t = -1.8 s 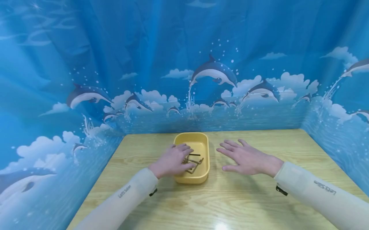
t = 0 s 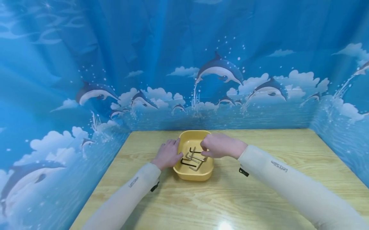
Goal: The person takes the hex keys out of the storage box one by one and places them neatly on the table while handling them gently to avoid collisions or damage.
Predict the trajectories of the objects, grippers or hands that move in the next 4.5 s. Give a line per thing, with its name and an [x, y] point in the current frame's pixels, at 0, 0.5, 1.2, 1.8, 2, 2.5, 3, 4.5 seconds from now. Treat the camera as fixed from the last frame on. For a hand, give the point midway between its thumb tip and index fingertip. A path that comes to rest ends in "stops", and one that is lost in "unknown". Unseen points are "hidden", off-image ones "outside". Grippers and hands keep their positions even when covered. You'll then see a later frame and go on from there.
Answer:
small silver hex key: [193, 153] [193, 153] [193, 153] [194, 152] [194, 152] [195, 152] [199, 149] [225, 152]
right hand: [203, 155] [192, 148] [192, 152] [194, 152] [193, 153] [194, 150] [202, 151] [229, 156]

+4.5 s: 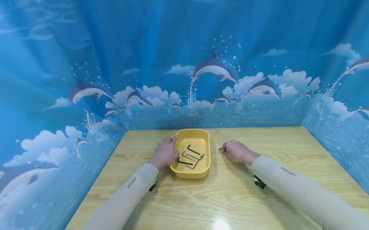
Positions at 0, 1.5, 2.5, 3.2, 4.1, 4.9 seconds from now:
right hand: [225, 154] [222, 155] [218, 153] [212, 143] [188, 145] [189, 150]

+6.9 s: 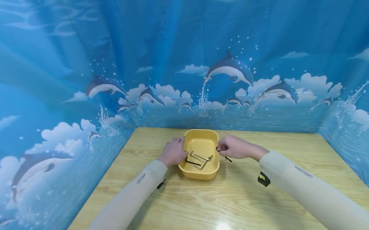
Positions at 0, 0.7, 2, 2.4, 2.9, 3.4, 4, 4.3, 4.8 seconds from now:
small black hex key: [224, 155] [240, 160] [241, 156] [239, 154] [237, 153] stops
right hand: [220, 153] [236, 158] [245, 158] [242, 158] [239, 157] [238, 156] [237, 156] [237, 155] [234, 149]

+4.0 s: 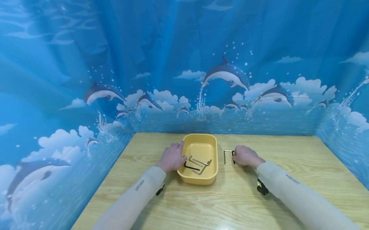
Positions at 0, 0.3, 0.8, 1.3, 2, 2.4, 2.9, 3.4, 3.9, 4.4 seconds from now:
silver hex key: [195, 162] [195, 162] [195, 162] [195, 162] [195, 162] [195, 162] [195, 160] [194, 158] [194, 157] [200, 154]
right hand: [235, 160] [235, 159] [232, 152] [213, 144] [200, 155] [196, 161] [195, 162] [195, 162] [198, 160] [205, 159]

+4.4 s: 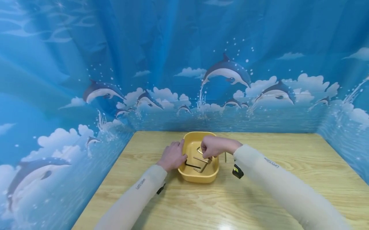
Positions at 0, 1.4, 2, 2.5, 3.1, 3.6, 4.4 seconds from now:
silver hex key: [201, 152] [242, 152] stops
right hand: [206, 157] [245, 159] [245, 159] [244, 158] [243, 156] [237, 150] [209, 153]

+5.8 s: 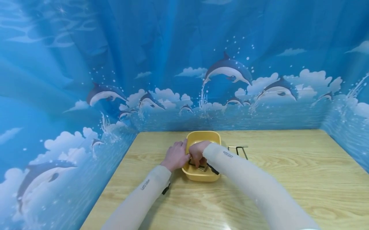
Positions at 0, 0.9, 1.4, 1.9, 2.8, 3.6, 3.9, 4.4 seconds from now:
large black hex key: [195, 165] [197, 163] [198, 162] [199, 157] [212, 153] [243, 152] [252, 154] [253, 161]
right hand: [196, 166] [195, 163] [196, 164] [200, 159] [214, 153] [245, 153] [253, 156] [254, 160]

